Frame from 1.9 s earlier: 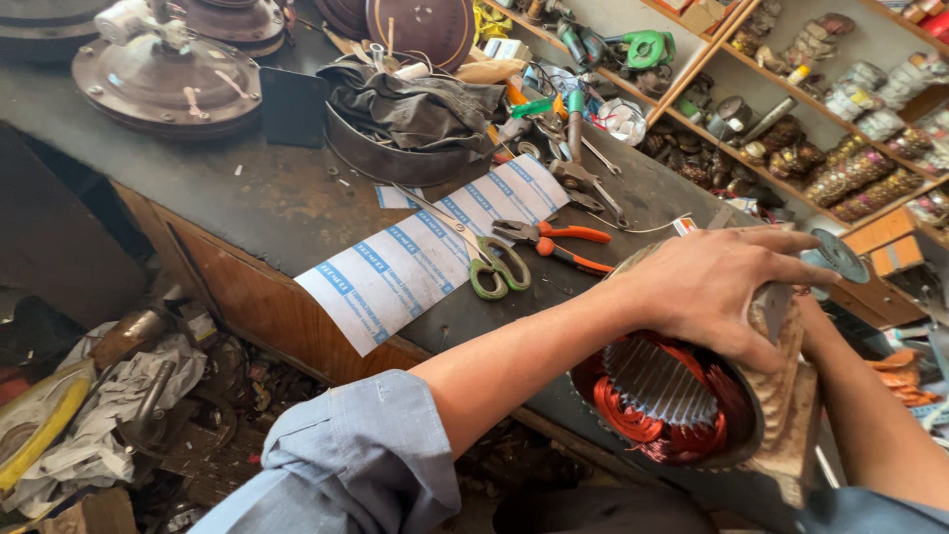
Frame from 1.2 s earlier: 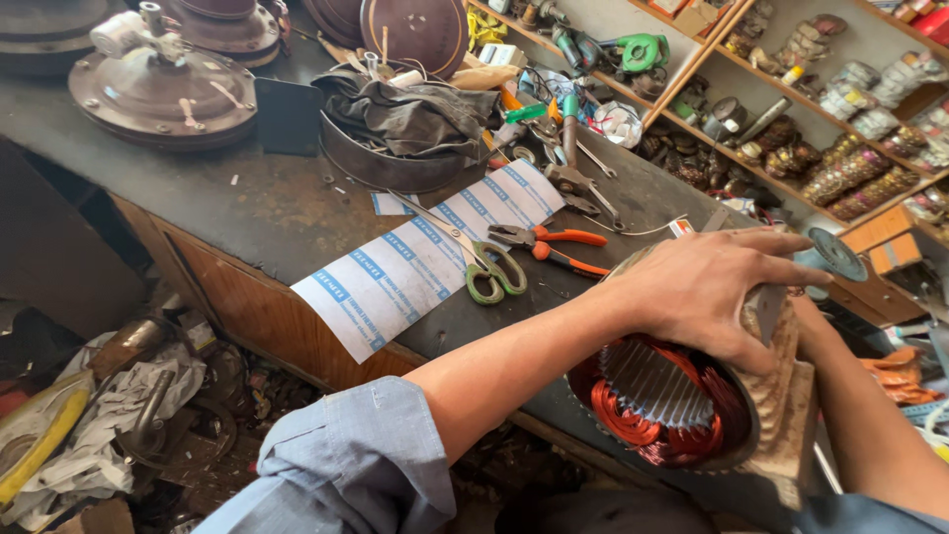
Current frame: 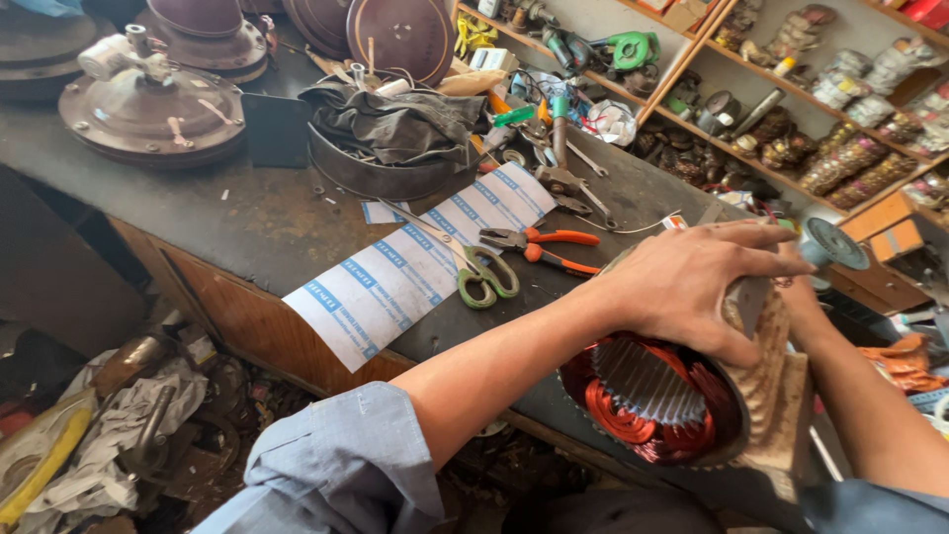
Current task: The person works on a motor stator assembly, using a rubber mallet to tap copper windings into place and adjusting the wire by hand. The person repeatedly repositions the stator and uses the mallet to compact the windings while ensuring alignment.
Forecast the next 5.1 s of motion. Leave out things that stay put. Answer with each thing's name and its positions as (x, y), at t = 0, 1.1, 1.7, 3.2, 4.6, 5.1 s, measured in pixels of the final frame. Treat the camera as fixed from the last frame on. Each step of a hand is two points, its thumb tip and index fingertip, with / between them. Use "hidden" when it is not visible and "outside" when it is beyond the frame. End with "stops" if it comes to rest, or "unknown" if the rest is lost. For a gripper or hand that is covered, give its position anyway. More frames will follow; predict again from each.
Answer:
ribbed motor stator with copper windings: (685, 359) (683, 360) (694, 345) (760, 386) (759, 376) (776, 380)
red-tipped mallet with black grip: (829, 463) (829, 463) hidden outside (641, 508) (651, 521)
left hand: (743, 359)/(807, 264) (732, 355)/(796, 262) (782, 381)/(812, 252) (935, 479)/(945, 357) (901, 456)/(931, 334) (898, 452)/(929, 332)
right hand: (736, 270)/(743, 247) (836, 280)/(856, 247) (819, 418)/(807, 382) outside outside outside

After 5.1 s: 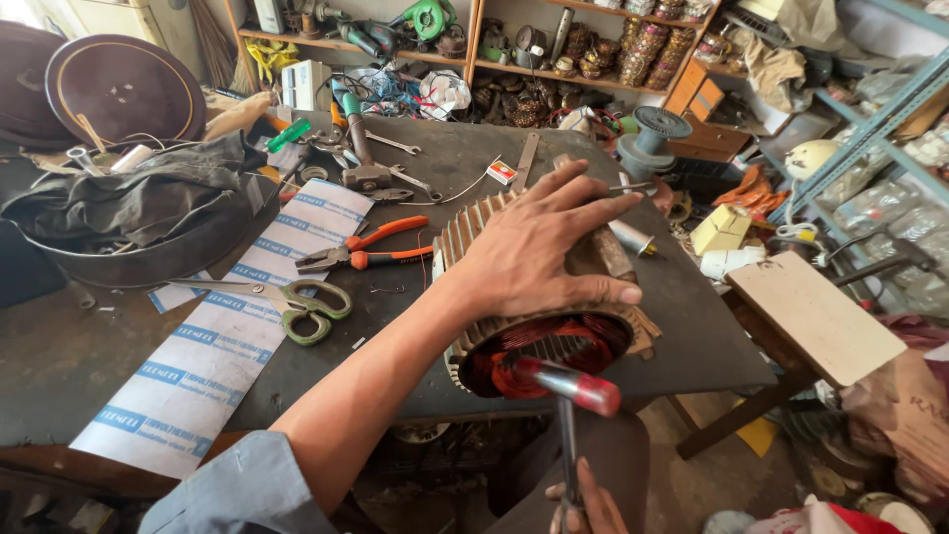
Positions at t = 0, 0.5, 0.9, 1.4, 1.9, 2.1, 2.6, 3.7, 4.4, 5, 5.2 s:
ribbed motor stator with copper windings: (541, 289) (538, 286) (513, 287) (507, 284) (505, 281) (504, 284) (502, 297) (475, 313) (456, 295) (444, 278) (439, 278)
red-tipped mallet with black grip: (568, 442) (557, 432) (538, 447) (488, 443) (498, 433) (518, 448) (669, 336) (640, 303) stops
left hand: (636, 309)/(634, 191) (602, 300)/(600, 179) (518, 303)/(514, 176) (483, 309)/(477, 184) (478, 311)/(471, 185) (477, 315)/(468, 188) (490, 271)/(468, 181) (408, 264)/(417, 168) (359, 245)/(356, 152) (398, 169)/(376, 169) (454, 178)/(399, 161)
right hand: (574, 497)/(574, 461) (559, 482)/(559, 449) (542, 478)/(542, 444) (510, 489)/(512, 447) (515, 460)/(482, 458) (527, 468)/(521, 435) (674, 378)/(686, 336) (626, 307)/(577, 265) (591, 240)/(558, 221) (569, 319)/(582, 271) (594, 315)/(601, 287)

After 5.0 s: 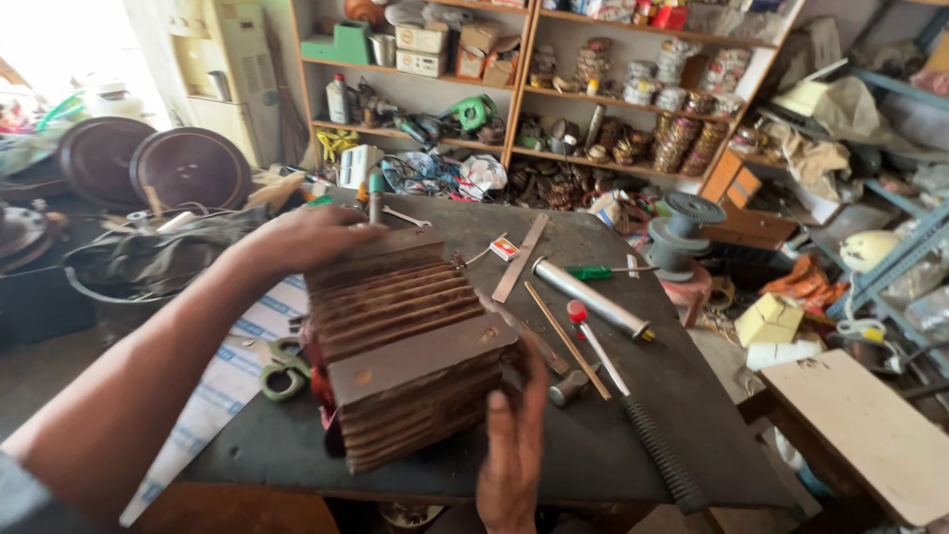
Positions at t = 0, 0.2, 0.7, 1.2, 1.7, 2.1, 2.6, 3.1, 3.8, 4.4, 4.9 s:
ribbed motor stator with copper windings: (403, 341) (403, 343) (401, 377) (372, 329) (388, 345) (385, 347) (375, 377) (388, 370) (397, 347) (387, 364) (382, 360)
left hand: (378, 239)/(366, 237) (422, 248)/(382, 231) (443, 291)/(408, 248) (452, 246)/(430, 225) (461, 262)/(436, 223) (464, 280)/(448, 216) (455, 305)/(481, 251) (457, 287)/(430, 222) (403, 439)/(338, 311) (373, 450)/(304, 334) outside
right hand: (508, 393)/(537, 344) (556, 392)/(576, 364) (570, 351)/(571, 327) (567, 372)/(572, 338) (601, 334)/(613, 304) (492, 251)/(450, 274) (503, 363)/(501, 335) (452, 467)/(454, 421) (441, 466)/(431, 444) (421, 471)/(415, 455) (428, 474)/(421, 456)

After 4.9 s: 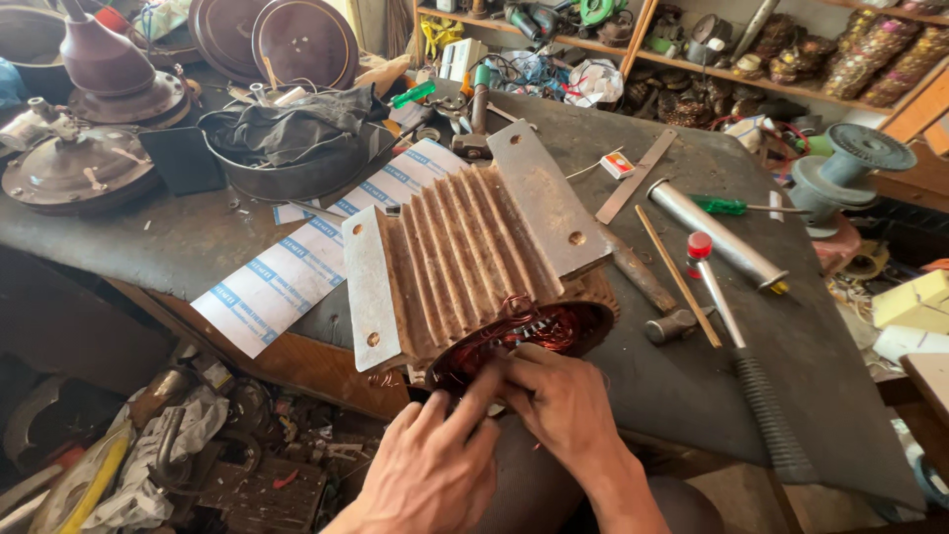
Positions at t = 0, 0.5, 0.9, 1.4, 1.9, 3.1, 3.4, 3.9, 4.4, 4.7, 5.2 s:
red-tipped mallet with black grip: (740, 347) (740, 347) (740, 347) (740, 347) (740, 347) (740, 347) (744, 345) (634, 460) (594, 435) (587, 446) (545, 444)
left hand: (479, 467)/(478, 439) (468, 463)/(457, 444) (458, 459)/(449, 436) (461, 451)/(455, 435) (466, 449)/(445, 408) (484, 383)/(480, 369) (489, 383)/(481, 361) (486, 377)/(478, 360) (486, 379)/(475, 360) (487, 382)/(483, 365) (486, 389)/(499, 372)
right hand: (500, 387)/(496, 370) (495, 386)/(505, 361) (495, 382)/(503, 361) (499, 385)/(510, 369) (504, 383)/(507, 370) (663, 367)/(676, 346) (738, 388)/(767, 341) (656, 513)/(676, 466) (625, 502)/(623, 469) (593, 519)/(603, 475) (532, 525)/(562, 475)

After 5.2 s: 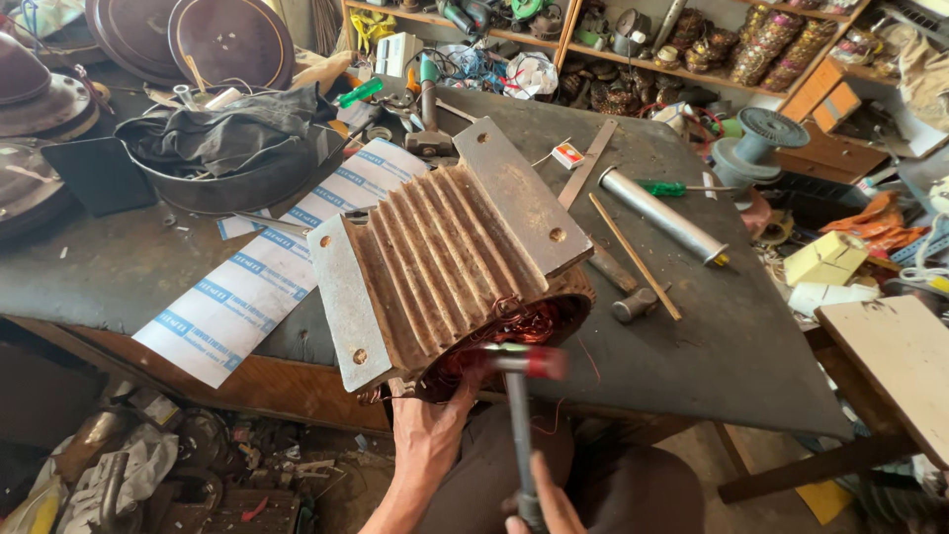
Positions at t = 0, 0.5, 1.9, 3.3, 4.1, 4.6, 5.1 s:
red-tipped mallet with black grip: (520, 430) (511, 431) (554, 426) (573, 444) (666, 353) stops
left hand: (464, 385)/(475, 367) (468, 387)/(471, 370) (465, 389)/(468, 373) (460, 384)/(465, 372) (449, 399)/(442, 383) (417, 442)/(402, 420) (494, 486)/(485, 458)
right hand: (517, 509)/(540, 457) (512, 510)/(536, 457) (558, 494)/(565, 453) (575, 496)/(573, 453) (501, 426)/(514, 387) (507, 452)/(493, 411) (550, 445)/(544, 413)

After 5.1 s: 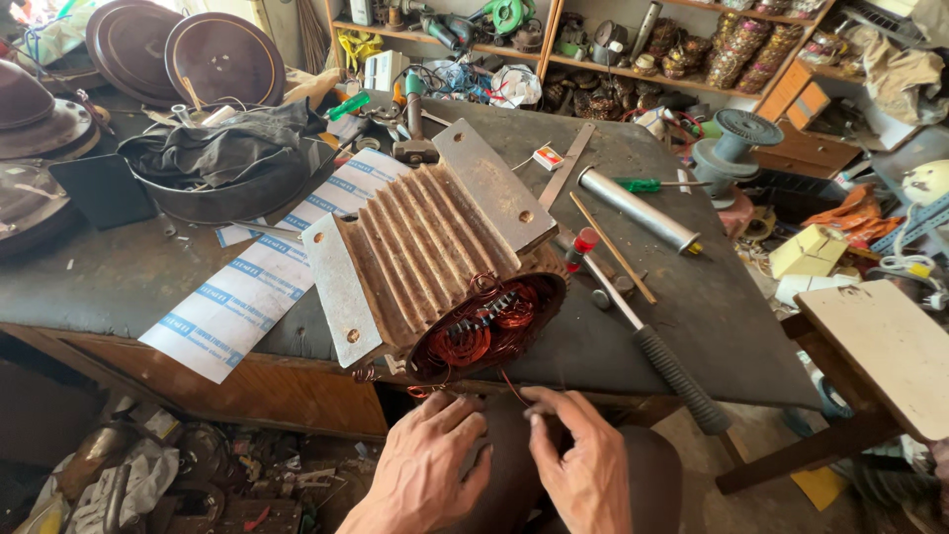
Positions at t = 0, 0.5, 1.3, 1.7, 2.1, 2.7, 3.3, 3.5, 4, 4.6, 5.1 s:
left hand: (484, 459)/(476, 433) (505, 446)/(507, 420) (490, 428)/(496, 420) (482, 428)/(489, 424) (480, 428)/(489, 427) (468, 428)/(477, 424) (474, 427)/(484, 425) (478, 427)/(489, 426) (480, 423)/(492, 422) (494, 438)/(506, 429) (491, 424)/(504, 427)
right hand: (536, 419)/(529, 389) (563, 410)/(562, 396) (566, 371)/(563, 361) (540, 423)/(540, 407) (514, 422)/(511, 404) (541, 401)/(533, 385) (548, 366)/(544, 359) (520, 402)/(514, 391) (536, 361)/(533, 348) (541, 363)/(556, 367) (525, 377)/(523, 355)

